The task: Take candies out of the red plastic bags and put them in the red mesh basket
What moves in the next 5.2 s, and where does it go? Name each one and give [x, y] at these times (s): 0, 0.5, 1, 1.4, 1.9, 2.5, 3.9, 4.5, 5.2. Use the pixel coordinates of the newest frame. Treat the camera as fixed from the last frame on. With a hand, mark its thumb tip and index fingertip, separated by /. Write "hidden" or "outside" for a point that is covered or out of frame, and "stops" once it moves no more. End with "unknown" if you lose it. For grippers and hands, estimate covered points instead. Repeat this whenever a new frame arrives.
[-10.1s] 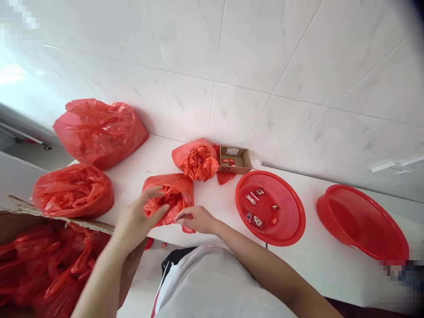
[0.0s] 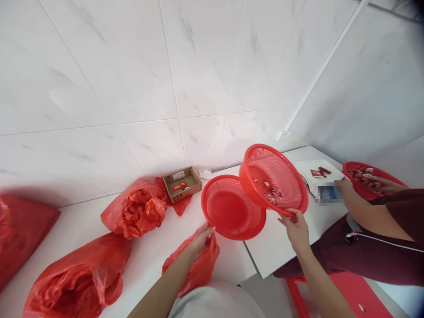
small red plastic bag: [195, 265] [184, 283] [174, 290] [175, 290] [174, 281] [180, 270] [174, 279] [178, 252] [175, 249]
red mesh basket: [274, 181] [185, 223] [233, 203] [238, 204] stops
left hand: [216, 227]/[219, 221] [164, 276]/[163, 269] [146, 297]/[141, 279] outside [147, 297]/[144, 303] [165, 282]/[159, 242] [169, 244]/[174, 258] [174, 267]/[183, 268] [146, 291]/[157, 282]
right hand: [279, 214]/[286, 211] [215, 253]/[220, 247] [241, 231]/[243, 225] [211, 274]/[205, 246] [196, 249]/[192, 253] [181, 251]/[177, 245] [178, 243]/[174, 237] [179, 243]/[168, 238] [205, 218]/[204, 222]

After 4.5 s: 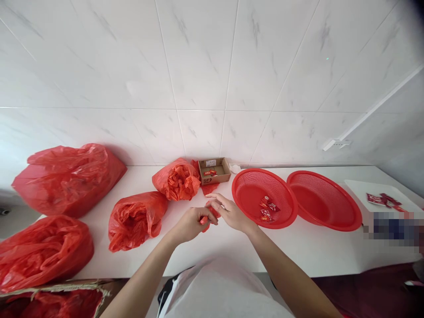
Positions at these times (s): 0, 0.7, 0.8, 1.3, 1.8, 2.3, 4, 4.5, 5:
small red plastic bag: [211, 213] [205, 213] [202, 206] [211, 238] [214, 245] [211, 253] hidden hidden hidden
left hand: [206, 221]/[213, 225] [185, 230]/[190, 229] [180, 236]/[185, 240] [193, 230]/[205, 221] [205, 230]/[214, 225] [203, 244]/[206, 256] unknown
right hand: [214, 204]/[206, 199] [234, 198]/[232, 201] [233, 197]/[232, 201] [218, 205]/[216, 210] [222, 214]/[221, 220] [222, 240]/[222, 244] [207, 230]/[208, 235] [208, 231]/[209, 235] [213, 233]/[214, 239]

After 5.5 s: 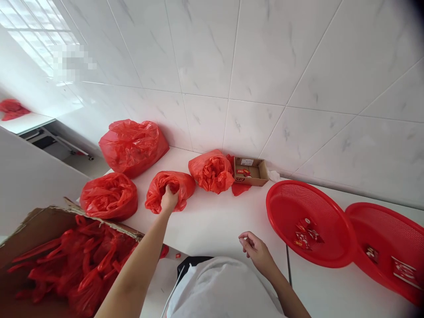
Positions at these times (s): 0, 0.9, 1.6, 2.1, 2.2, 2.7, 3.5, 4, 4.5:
small red plastic bag: hidden [159, 176] [152, 171] [180, 214] [176, 226] [203, 225] [221, 189] [215, 179] [247, 203]
open red sack stuffed with bags: [169, 192] [178, 215] [192, 208] [196, 197] [194, 201] [195, 204] stops
round red sack stuffed with bags: [211, 171] [211, 171] [211, 171] [211, 171] [211, 171] [211, 171] [200, 159] [191, 159] [191, 159]
left hand: [180, 190]/[174, 187] [153, 167]/[151, 178] [130, 171]/[122, 182] [147, 200]/[144, 208] [152, 209]/[147, 220] [194, 197]/[190, 203] [210, 172]/[213, 169] [211, 181]/[210, 176] [229, 199]/[230, 199]
right hand: [241, 239]/[239, 242] [237, 235]/[236, 239] [198, 218]/[200, 201] [211, 197]/[213, 191] [215, 198]/[216, 199] [233, 216]/[231, 221] [256, 236]/[256, 242] [242, 229]/[241, 233] [269, 218]/[260, 211]

